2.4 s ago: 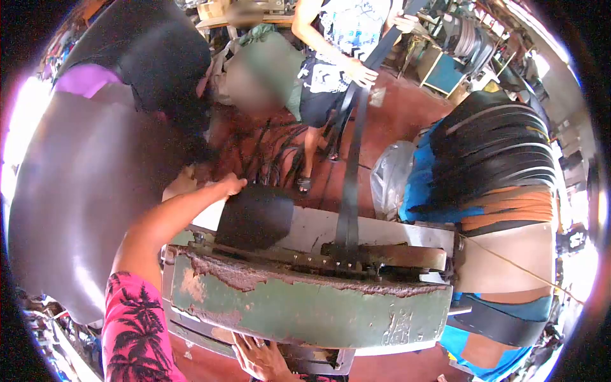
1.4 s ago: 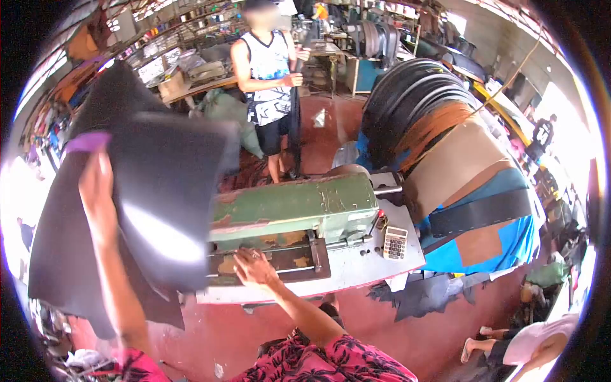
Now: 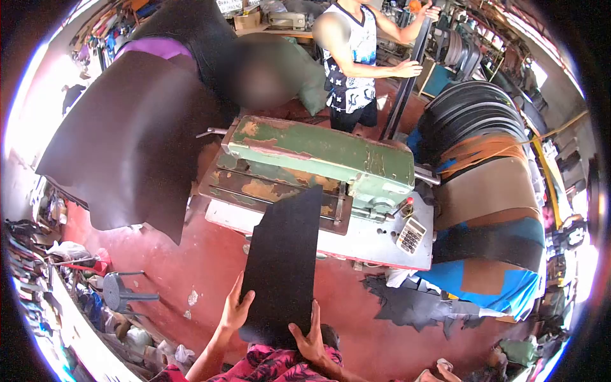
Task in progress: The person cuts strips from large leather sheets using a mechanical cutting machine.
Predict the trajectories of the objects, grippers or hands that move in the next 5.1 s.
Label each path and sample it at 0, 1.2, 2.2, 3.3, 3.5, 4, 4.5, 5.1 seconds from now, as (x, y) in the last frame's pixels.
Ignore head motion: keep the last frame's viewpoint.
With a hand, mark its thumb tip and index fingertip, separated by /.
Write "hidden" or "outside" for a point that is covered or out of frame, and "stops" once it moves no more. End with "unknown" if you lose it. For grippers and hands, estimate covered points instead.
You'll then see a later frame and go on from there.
black leather sheet: (282, 267) (293, 248) (297, 240) (297, 237) (298, 231) (300, 226) stops
left hand: (254, 292)/(242, 272) (268, 263)/(257, 240) (267, 262)/(259, 239) (269, 259)/(261, 236) (273, 248)/(264, 226) (277, 230)/(269, 211) (268, 238)/(265, 226) (262, 249)/(261, 240)
right hand: (291, 325)/(316, 302) (314, 266)/(327, 254) (313, 261)/(325, 247) (316, 256)/(329, 240) (319, 244)/(330, 230) (322, 228)/(333, 214) (323, 226)/(334, 212) (322, 224)/(335, 209)

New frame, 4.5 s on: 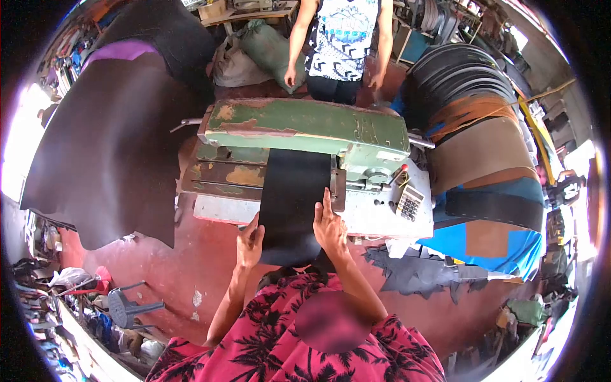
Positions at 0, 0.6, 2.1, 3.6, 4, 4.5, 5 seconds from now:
black leather sheet: (295, 206) (294, 209) (293, 211) (292, 214) (293, 207) (294, 188) (290, 172)
left hand: (262, 227)/(257, 214) (257, 240)/(255, 230) (259, 240)/(255, 228) (260, 242)/(255, 233) (262, 238)/(256, 228) (266, 215)/(260, 206) (272, 177)/(267, 169)
right hand: (318, 205)/(329, 188) (317, 203)/(329, 186) (317, 203)/(330, 185) (318, 204)/(330, 187) (317, 204)/(330, 186) (317, 210)/(330, 190) (326, 234)/(335, 213)

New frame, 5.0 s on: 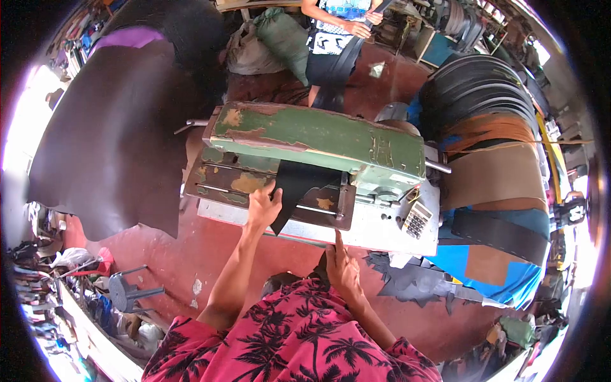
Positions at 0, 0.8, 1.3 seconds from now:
black leather sheet: (298, 185) (292, 176) (289, 173)
left hand: (279, 190)/(274, 181) (279, 182)/(278, 178) (267, 68)/(261, 87)
right hand: (329, 253)/(340, 233) (308, 218)/(310, 200) (282, 203)/(290, 182)

